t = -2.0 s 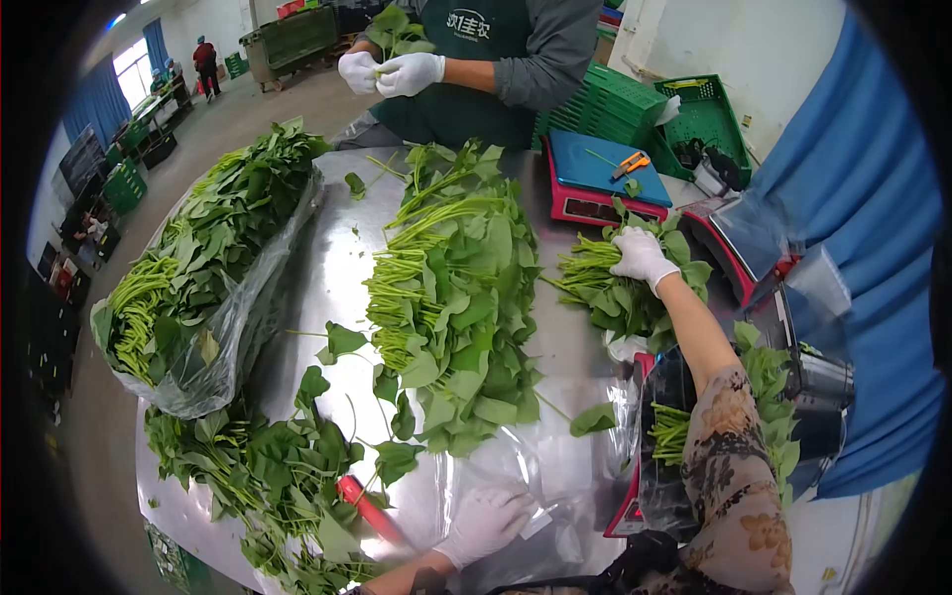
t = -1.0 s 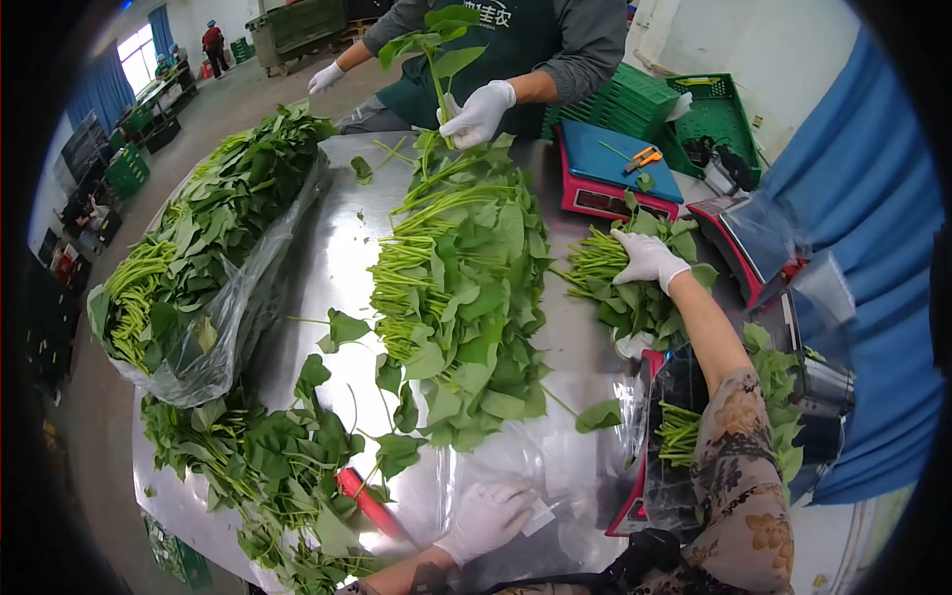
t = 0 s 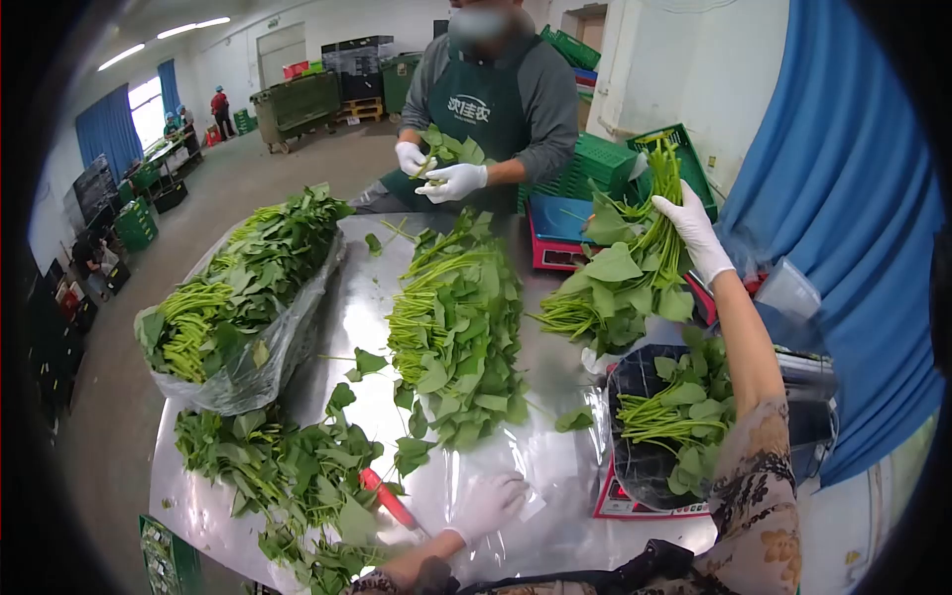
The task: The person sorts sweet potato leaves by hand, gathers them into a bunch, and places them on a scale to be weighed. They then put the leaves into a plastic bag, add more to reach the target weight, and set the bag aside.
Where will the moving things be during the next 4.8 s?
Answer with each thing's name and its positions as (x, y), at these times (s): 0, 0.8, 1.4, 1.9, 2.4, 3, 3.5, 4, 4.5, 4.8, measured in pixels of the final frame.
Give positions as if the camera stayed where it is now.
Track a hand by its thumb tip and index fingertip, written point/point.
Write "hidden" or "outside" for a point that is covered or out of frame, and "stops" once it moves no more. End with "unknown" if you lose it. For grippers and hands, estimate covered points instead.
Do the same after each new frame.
bunch of sweet potato leaves: (649, 238) outside outside outside outside (304, 594) (312, 588) outside outside outside
left hand: (523, 497)/(527, 484) (413, 580)/(363, 495) (325, 590)/(337, 569) (282, 575)/(282, 540) (269, 553)/(270, 529) (268, 548)/(279, 530) (299, 538)/(305, 518) (245, 564)/(245, 541) (242, 563)/(244, 539) (252, 580)/(256, 557)
right hand: (652, 198)/(658, 179) (352, 552)/(338, 503) (295, 564)/(294, 543) (265, 540)/(264, 524) (253, 539)/(262, 532) (315, 542)/(308, 520) (518, 532)/(516, 519) (339, 583)/(328, 565) (334, 584)/(326, 569) (339, 582)/(340, 572)

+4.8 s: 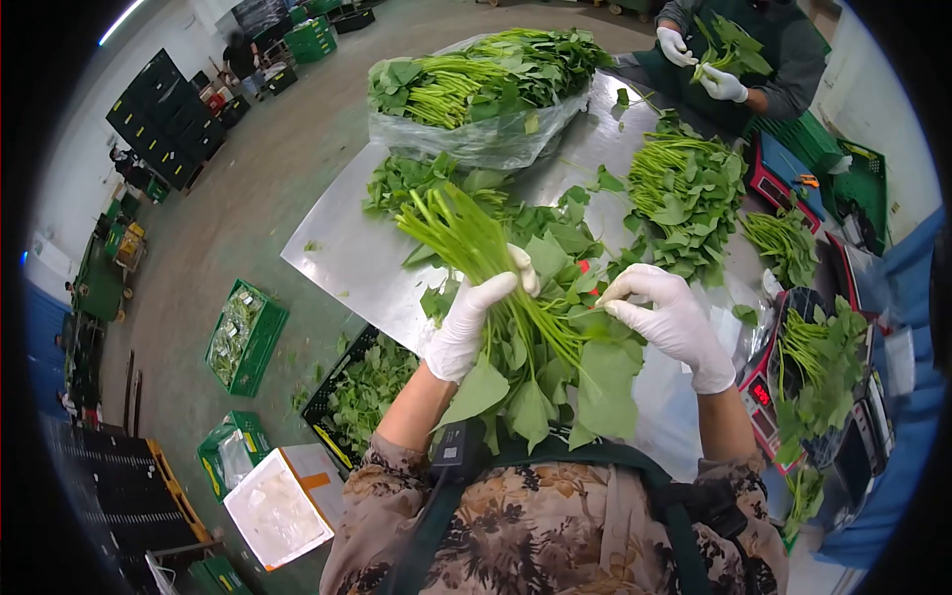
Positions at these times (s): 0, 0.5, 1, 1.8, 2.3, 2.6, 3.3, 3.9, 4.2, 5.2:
bunch of sweet potato leaves: (524, 312) (525, 324) (518, 321) (512, 319) (516, 317) (510, 312) (540, 332) (518, 331) (511, 324) (527, 330)
left hand: (515, 279)/(522, 262) (509, 281)/(518, 271) (517, 291)/(522, 272) (507, 296)/(516, 273) (509, 294)/(516, 270) (511, 289)/(514, 264) (532, 298)/(547, 287) (528, 285)/(533, 280) (509, 276)/(514, 271) (531, 285)/(537, 276)
right hand: (609, 310)/(611, 302) (620, 293)/(612, 296) (591, 345)/(595, 328) (588, 320)/(593, 316) (578, 336)/(584, 317) (591, 307)/(586, 307) (620, 260)/(599, 264) (620, 272)/(606, 266) (660, 245)/(637, 249) (557, 301)/(554, 275)

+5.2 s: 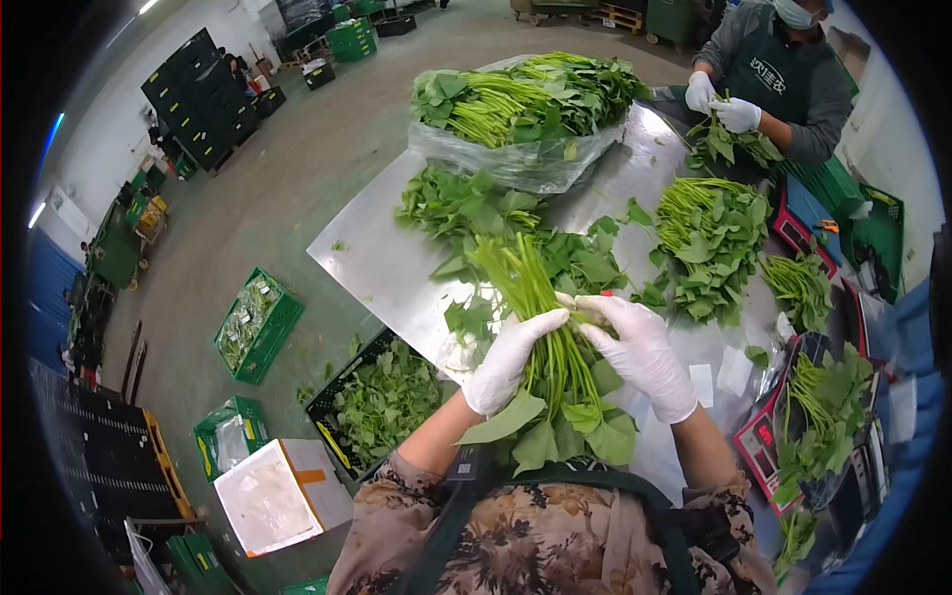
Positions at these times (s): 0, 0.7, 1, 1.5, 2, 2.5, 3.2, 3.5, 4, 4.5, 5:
bunch of sweet potato leaves: (553, 354) (539, 337) (535, 334) (540, 333) (534, 339) (529, 325) (556, 344) (552, 345) (549, 338) (478, 333) (468, 325)
left hand: (562, 311)/(568, 303) (519, 266)/(534, 266) (510, 266)/(531, 273) (520, 269)/(532, 271) (512, 270)/(527, 275) (500, 269)/(508, 267) (580, 320)/(584, 303) (569, 314)/(581, 300) (555, 290)/(590, 277) (456, 271)/(467, 257) (439, 277)/(450, 261)
right hand: (585, 329)/(584, 303) (636, 355)/(635, 319) (642, 314)/(637, 309) (601, 374)/(599, 328) (612, 329)/(615, 316) (644, 294)/(648, 290) (610, 289)/(608, 284) (613, 269)/(602, 272) (584, 240)/(577, 247) (738, 227)/(724, 223) (777, 231)/(764, 224)

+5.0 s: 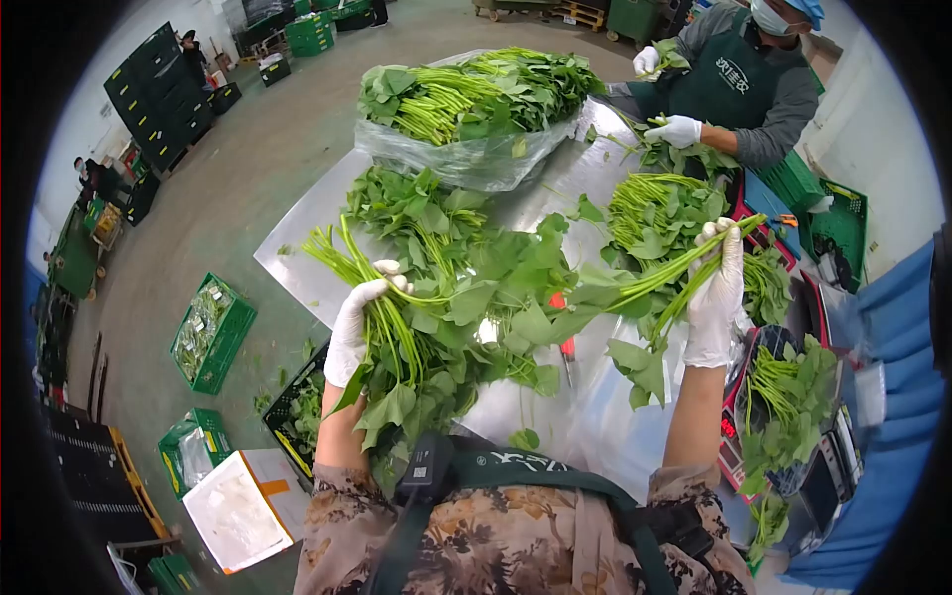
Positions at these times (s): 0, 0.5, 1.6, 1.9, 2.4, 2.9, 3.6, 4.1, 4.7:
bunch of sweet potato leaves: (409, 335) (412, 335) (500, 347) (496, 351) (421, 336) (517, 340) (488, 342) (509, 353) (419, 318)
left hand: (380, 284)/(390, 266) (400, 285)/(415, 269) (509, 363)/(525, 337) (507, 345)/(526, 315) (415, 294)/(420, 278) (564, 325)/(557, 313) (511, 359)/(511, 351) (527, 327)/(532, 319) (391, 258)/(409, 229)
right hand: (736, 229)/(722, 222) (742, 242)/(728, 234) (513, 314)/(507, 306) (535, 282)/(529, 278) (667, 245)/(651, 241) (593, 286)/(590, 283) (572, 336)/(562, 319) (528, 285)/(525, 273) (694, 244)/(678, 251)

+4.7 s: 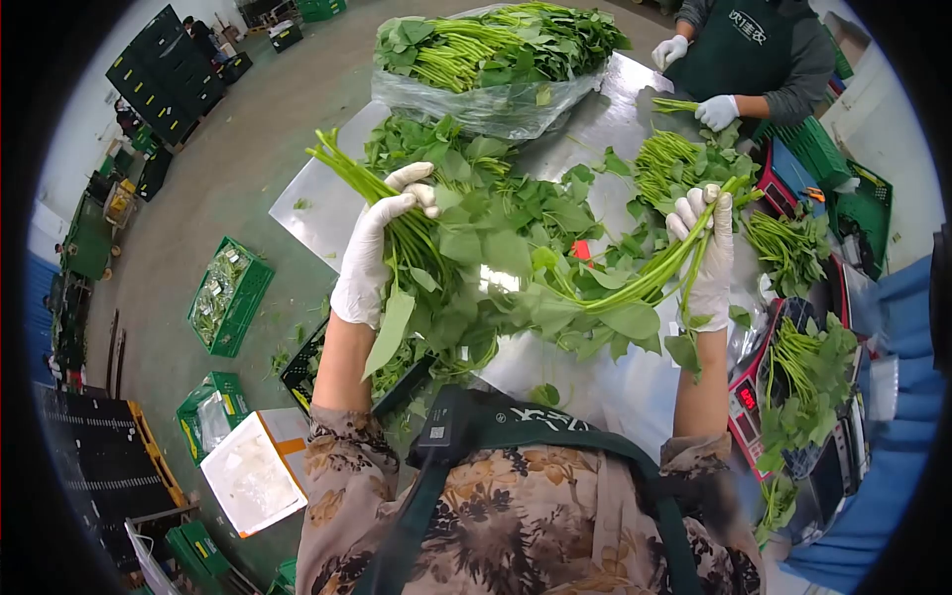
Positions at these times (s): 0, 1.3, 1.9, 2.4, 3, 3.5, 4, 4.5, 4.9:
bunch of sweet potato leaves: (439, 260) (518, 279) (508, 282) (531, 299) (543, 303) (515, 280) (447, 264) (526, 279) (546, 285)
left hand: (409, 198)/(429, 170) (509, 231)/(543, 204) (499, 238)/(531, 206) (545, 284)/(556, 240) (554, 299)/(563, 255) (458, 221)/(494, 182) (374, 195)/(401, 160) (540, 225)/(535, 190) (564, 256)/(558, 202)
right hand: (729, 196)/(713, 202) (583, 219)/(582, 208) (572, 244)/(576, 222) (542, 244)/(544, 224) (537, 257)/(533, 239) (671, 177)/(660, 173) (751, 171)/(737, 161) (518, 239)/(525, 189) (552, 220)/(553, 201)

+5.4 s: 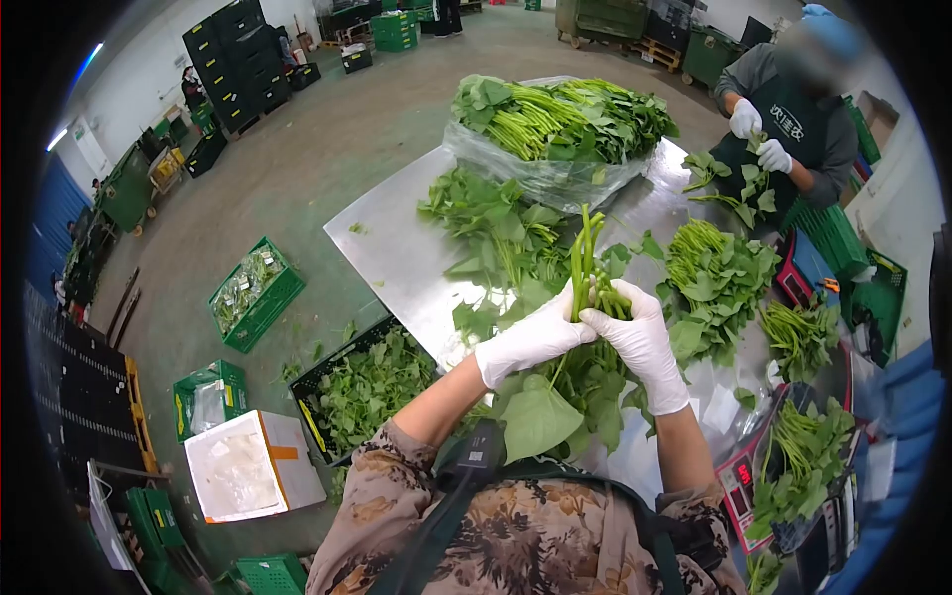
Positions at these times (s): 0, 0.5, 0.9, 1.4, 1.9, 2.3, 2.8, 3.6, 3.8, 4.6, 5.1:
bunch of sweet potato leaves: (580, 354) (580, 350) (597, 352) (648, 333) (659, 335) (669, 354) (624, 332) (763, 336) (776, 344) (783, 405) (732, 425)
single sweet potato sprig: hidden hidden hidden hidden hidden hidden hidden (653, 290) (653, 290) (623, 316) (624, 314)
left hand: (598, 335)/(605, 282) (602, 320)/(606, 295) (596, 335)/(598, 315) (535, 242)/(539, 214) (664, 394)/(682, 311) (651, 408)/(690, 399) (660, 384)/(683, 372) (641, 263)/(645, 259) (655, 316)/(659, 308) (608, 342)/(601, 328) (601, 322)/(600, 323)
right hand: (583, 314)/(584, 294) (607, 298)/(610, 289) (624, 285)/(618, 267) (751, 314)/(756, 295) (632, 406)/(646, 389) (613, 423)/(614, 393) (644, 392)/(700, 321) (800, 364)/(793, 355) (803, 370)/(796, 350) (806, 420)/(805, 401) (783, 425)/(786, 409)

